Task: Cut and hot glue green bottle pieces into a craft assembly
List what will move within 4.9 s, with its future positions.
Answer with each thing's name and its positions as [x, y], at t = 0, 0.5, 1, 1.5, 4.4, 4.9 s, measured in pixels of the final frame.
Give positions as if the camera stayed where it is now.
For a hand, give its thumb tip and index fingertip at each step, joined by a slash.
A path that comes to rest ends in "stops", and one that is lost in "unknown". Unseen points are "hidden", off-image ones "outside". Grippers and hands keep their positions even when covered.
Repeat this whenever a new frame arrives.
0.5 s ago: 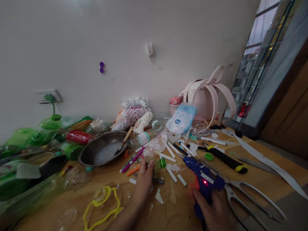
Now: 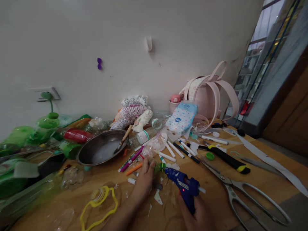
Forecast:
cut green bottle top: [158, 167] [158, 171] [158, 170] [157, 170] [162, 163] [162, 160]
left hand: [155, 160]/[154, 161] [156, 162]/[156, 163] [156, 161]/[155, 161] [157, 161]/[155, 160] [161, 161]/[161, 164] [163, 164]/[163, 164]

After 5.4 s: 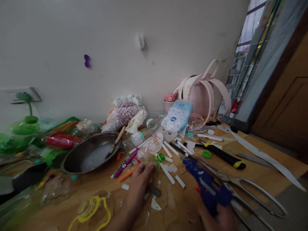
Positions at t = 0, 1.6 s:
cut green bottle top: [154, 160] [158, 167]

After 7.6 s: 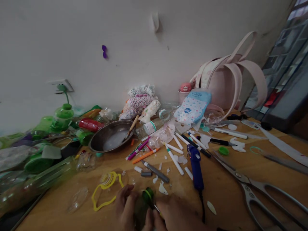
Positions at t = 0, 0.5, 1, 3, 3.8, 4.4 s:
right hand: [157, 213]/[154, 215] [156, 217]/[155, 221] [157, 213]/[154, 213] [160, 214]/[157, 221] [162, 211]/[160, 223] [159, 210]/[157, 222]

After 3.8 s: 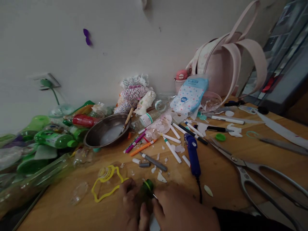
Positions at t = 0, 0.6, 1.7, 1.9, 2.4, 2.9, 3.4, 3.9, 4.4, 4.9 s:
cut green bottle top: [145, 191] [143, 189] [143, 192] [144, 191] [144, 193] [140, 194] stops
black and yellow utility knife: [156, 198] [154, 197] [157, 198] [156, 200] [156, 199] [159, 202] [159, 204] [160, 205] [158, 204] [152, 201]
left hand: [138, 203]/[140, 189] [135, 198]/[139, 185] [139, 197]/[141, 186] [140, 197]/[142, 187] [143, 200]/[143, 189] [138, 194]/[133, 184] [143, 198]/[139, 191] [139, 196]/[137, 189] [141, 195]/[137, 189] [141, 197]/[136, 190]
right hand: [160, 198]/[159, 208] [157, 198]/[156, 208] [158, 201]/[157, 212] [159, 201]/[157, 211] [158, 199]/[159, 209] [155, 203]/[158, 215] [158, 202]/[158, 214] [159, 203]/[158, 214] [159, 204]/[157, 215] [157, 205]/[155, 212]

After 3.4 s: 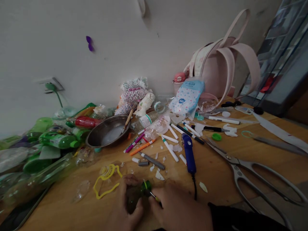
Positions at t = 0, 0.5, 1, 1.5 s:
black and yellow utility knife: [155, 198] [156, 197] [155, 197] [149, 195]

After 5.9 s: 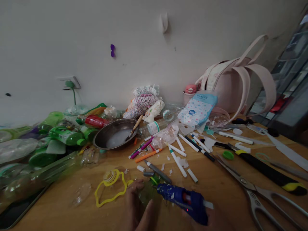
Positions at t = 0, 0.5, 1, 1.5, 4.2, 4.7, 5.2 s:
blue hot glue gun: hidden hidden [186, 192] [187, 197] [188, 201] [188, 197] [188, 196]
left hand: [147, 200]/[142, 188] [150, 199]/[146, 188] [147, 202]/[141, 189] [147, 198]/[144, 183] [147, 195]/[148, 179] stops

